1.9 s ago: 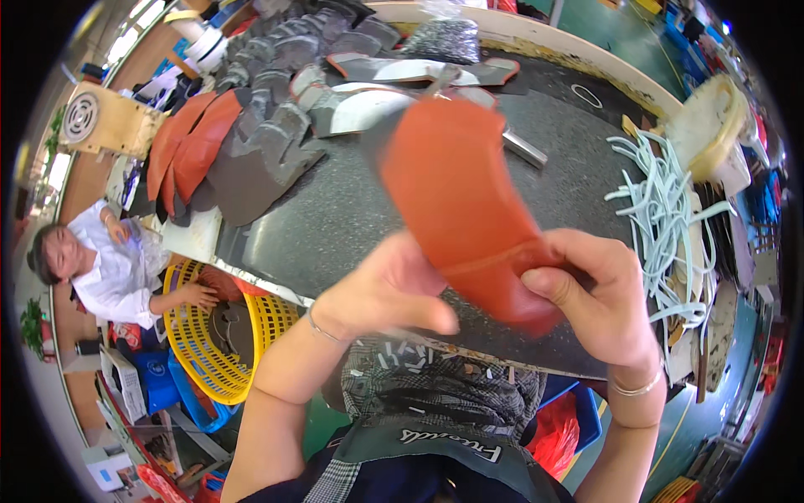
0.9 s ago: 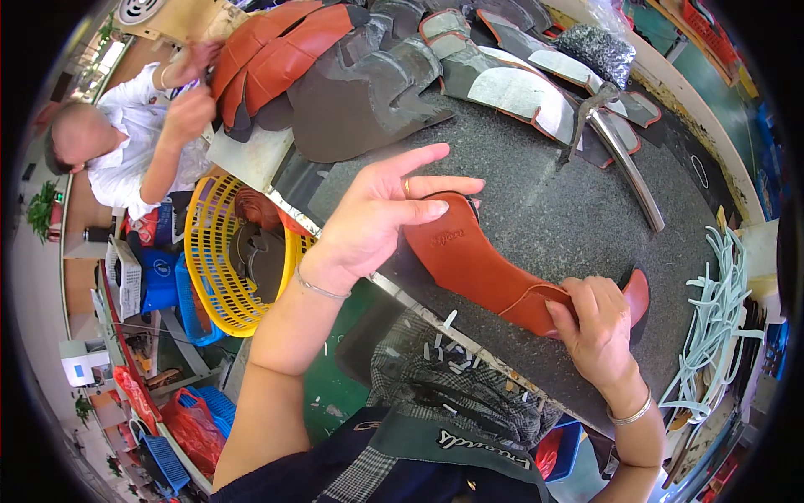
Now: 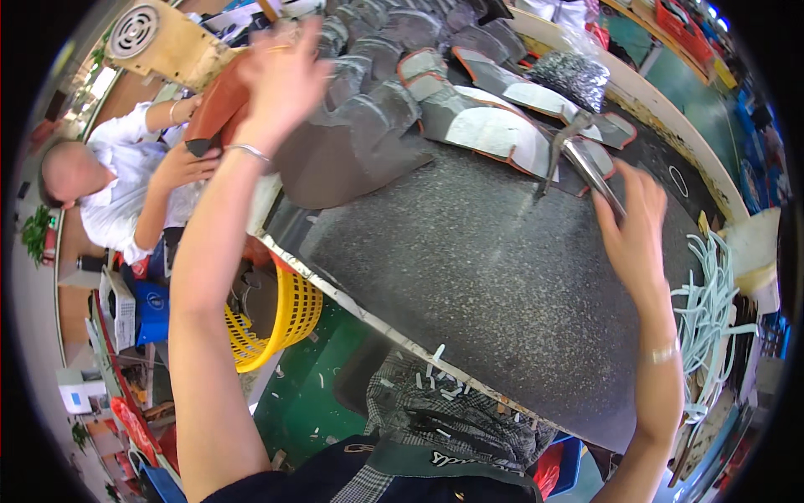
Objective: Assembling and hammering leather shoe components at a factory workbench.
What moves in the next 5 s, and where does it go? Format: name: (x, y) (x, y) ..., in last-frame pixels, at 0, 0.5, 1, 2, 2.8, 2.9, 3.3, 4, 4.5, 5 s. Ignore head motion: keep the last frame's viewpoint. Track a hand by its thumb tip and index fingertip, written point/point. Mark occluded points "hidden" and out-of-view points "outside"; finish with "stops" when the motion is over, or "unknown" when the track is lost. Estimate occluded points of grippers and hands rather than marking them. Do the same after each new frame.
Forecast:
metal cobbler's hammer: (585, 166) (635, 126) (580, 84) (517, 95) (692, 443) (696, 441) (656, 392) (638, 390) (695, 366) (605, 388)
red-brown leather shoe upper with black lining and white patch: (496, 130) (524, 149) (284, 136) (492, 36) (535, 346) (549, 340) (540, 371) (542, 381) (564, 388) (525, 354)
left hand: (336, 67)/(329, 32) (529, 134)/(532, 120) (224, 126)/(237, 121) (407, 126)/(367, 76) (461, 320)/(481, 298) (505, 326)/(538, 291) (568, 359)/(584, 336) (594, 341)/(600, 328) (588, 363)/(615, 346) (575, 414)/(585, 421)
right hand: (603, 198)/(618, 166) (587, 105)/(613, 83) (550, 138)/(580, 104) (468, 47)/(491, 56) (708, 425)/(703, 415) (693, 432)/(693, 420) (642, 391)/(655, 371) (632, 379)/(638, 374) (659, 368)/(665, 359) (597, 418)/(606, 398)

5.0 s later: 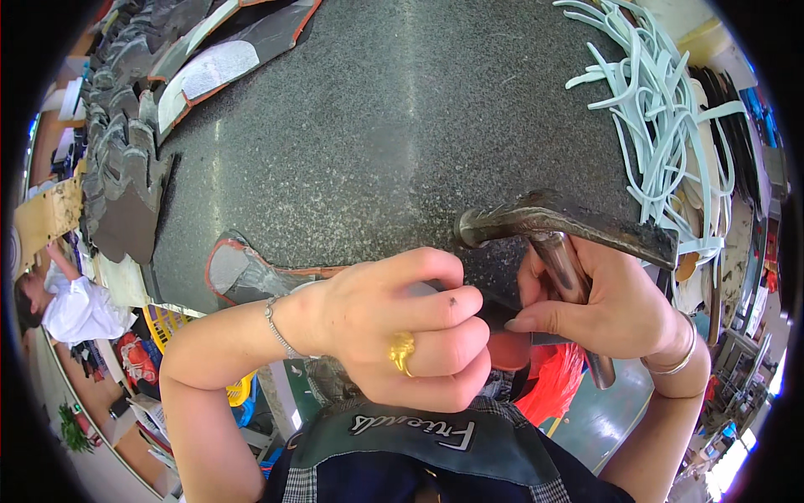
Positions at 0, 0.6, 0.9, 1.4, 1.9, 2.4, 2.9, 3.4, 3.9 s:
metal cobbler's hammer: (559, 251) (586, 215) (610, 168) (629, 237) (603, 252) (598, 230) (612, 231) (615, 223) (595, 262)
red-brown leather shoe upper with black lining and white patch: (358, 283) (429, 321) (414, 316) (406, 317) (438, 309) (407, 298) (397, 298) (379, 305) (404, 314)
left hand: (457, 346)/(471, 357) (465, 285)/(504, 273) (472, 272)/(495, 229) (478, 255)/(502, 203) (492, 239)/(514, 217) (488, 248)/(502, 227) (486, 267)/(503, 237) (452, 289)/(473, 261) (433, 292)/(447, 272)
right hand: (519, 330)/(526, 291) (547, 241)/(545, 205) (537, 248)/(547, 225) (593, 254)/(604, 206) (596, 266)/(600, 249) (602, 238)/(601, 228) (597, 248)/(596, 224) (598, 250)/(594, 229) (570, 288)/(572, 274)

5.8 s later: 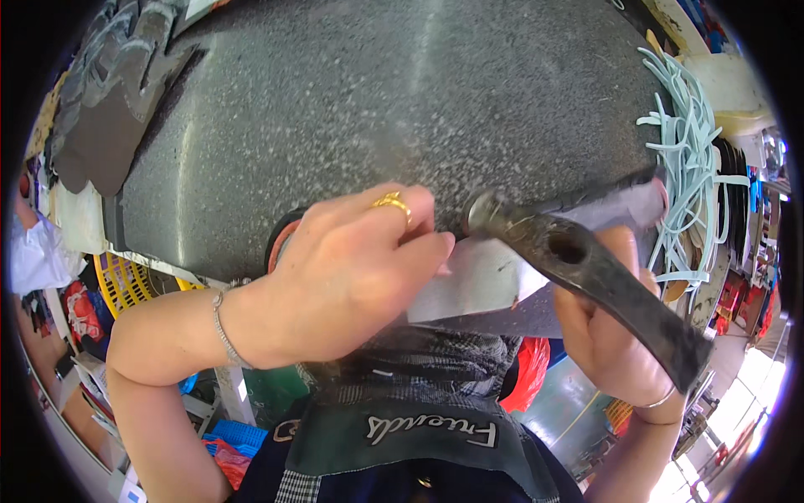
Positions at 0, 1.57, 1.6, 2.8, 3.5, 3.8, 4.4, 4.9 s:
metal cobbler's hammer: (580, 262) (618, 234) (604, 249) (552, 232) (555, 4) outside (581, 15) (581, 15)
red-brown leather shoe upper with black lining and white patch: (471, 274) (530, 251) (529, 252) (513, 266) (508, 245) (593, 234) (585, 182) (519, 263)
left hand: (416, 263)/(444, 240) (416, 264)/(433, 242) (414, 265)/(432, 243) (380, 315)/(391, 283) (294, 257)/(310, 227) (485, 296)/(571, 239) (504, 63)/(538, 15) (511, 395)/(532, 347)
right hand: (545, 299)/(540, 280) (577, 280)/(579, 251) (569, 286)/(568, 258) (537, 264)/(535, 244) (547, 16)/(561, 1) outside (687, 228)/(693, 222) (562, 387)/(584, 375)

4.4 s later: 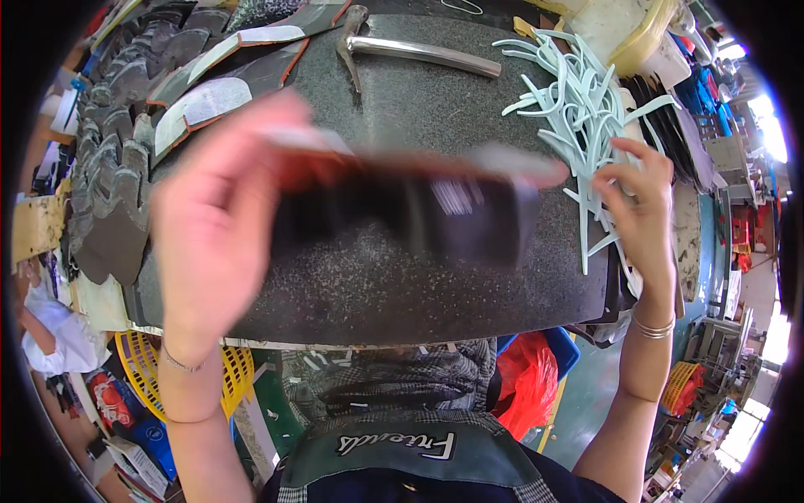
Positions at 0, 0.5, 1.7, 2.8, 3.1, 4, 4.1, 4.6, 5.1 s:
red-brown leather shoe upper with black lining and white patch: (396, 199) (381, 280) (393, 271) (387, 275) (406, 311) (378, 303) (357, 305) (355, 311) (366, 312)
light blue foam strip: hidden (386, 350) (425, 283) (410, 280) hidden hidden hidden hidden hidden
left hand: (265, 168)/(283, 119) (414, 393)/(412, 345) (352, 305)/(363, 290) (370, 279)/(366, 219) (356, 339)/(396, 293) (327, 311)/(286, 247) (294, 306)/(215, 210) (268, 309)/(285, 294) (265, 326)/(257, 323)
right hand: (606, 181)/(610, 172) (467, 379)/(470, 362) (427, 346)/(430, 300) (464, 283)/(426, 230) (458, 323)/(434, 293) (444, 361)/(433, 320) (390, 374)/(387, 302) (380, 345)/(345, 316) (371, 365)/(332, 330)

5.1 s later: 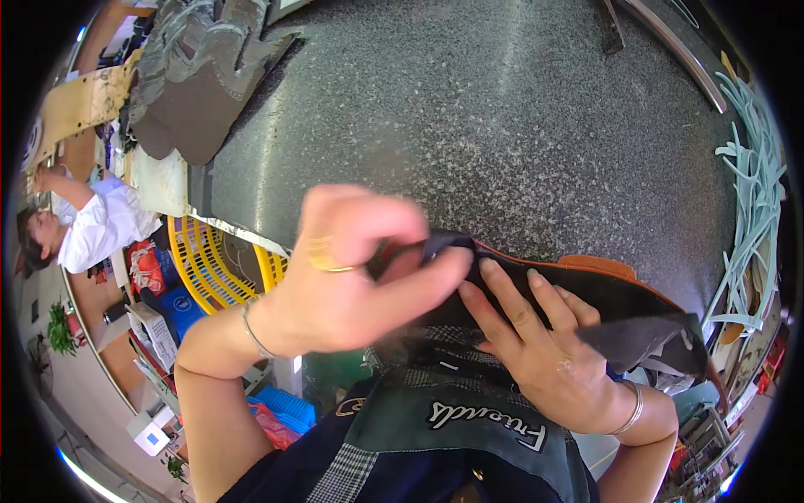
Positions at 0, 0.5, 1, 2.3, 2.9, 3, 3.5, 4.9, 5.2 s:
red-brown leather shoe upper with black lining and white patch: (553, 299) (557, 296) (565, 293) (558, 290) (495, 235) (520, 250) (504, 242) (483, 290) (489, 301)
left hand: (408, 268)/(408, 267) (433, 328)/(453, 315) (439, 252)/(431, 208) (480, 348)/(519, 292) (537, 369)/(583, 318) (570, 350)/(591, 319) (573, 328)/(609, 293) (563, 383)/(623, 315) (556, 378)/(631, 319)
right hand: (497, 340)/(478, 291) (497, 327)/(477, 285) (490, 342)/(474, 273) (594, 358)/(593, 317) (653, 379)/(648, 353) (641, 361)/(661, 315) (637, 317)/(641, 295) (650, 337)/(649, 313) (650, 300)/(669, 270)

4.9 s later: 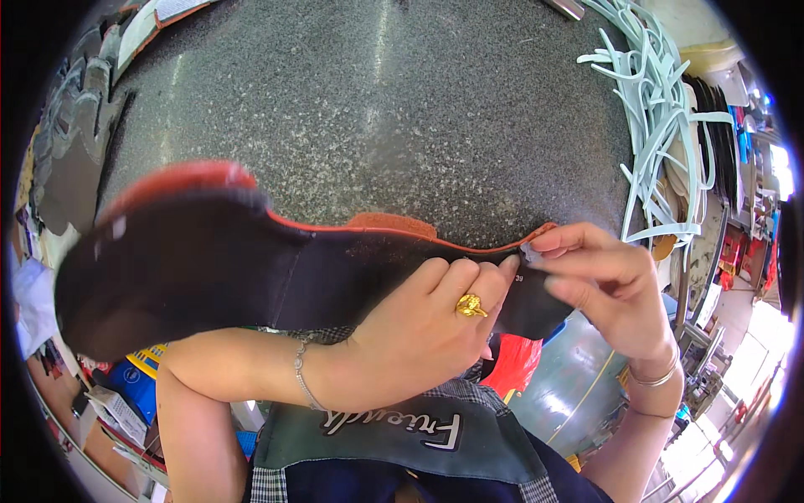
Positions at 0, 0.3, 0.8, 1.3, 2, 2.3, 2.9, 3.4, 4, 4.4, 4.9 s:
red-brown leather shoe upper with black lining and white patch: (339, 277) (351, 286) (350, 274) (352, 271) (381, 161) (384, 149) (351, 156) (358, 152) (371, 156) (370, 155) (376, 163)
left hand: (470, 352)/(510, 264) (463, 347)/(523, 266) (459, 343)/(537, 254) (447, 323)/(483, 270) (467, 308)/(497, 290) (491, 282)/(491, 264) (439, 344)/(499, 285) (423, 320)/(478, 267) (463, 324)/(506, 291) (466, 324)/(504, 294) (472, 325)/(504, 299)
right hand: (548, 280)/(538, 255) (539, 240)/(555, 203) (571, 207)/(580, 207) (485, 351)/(541, 244) (546, 356)/(552, 345) (523, 323)/(544, 295) (525, 333)/(523, 302) (495, 323)/(522, 248) (523, 266)/(533, 246) (530, 287)/(531, 262) (522, 275)/(526, 237)

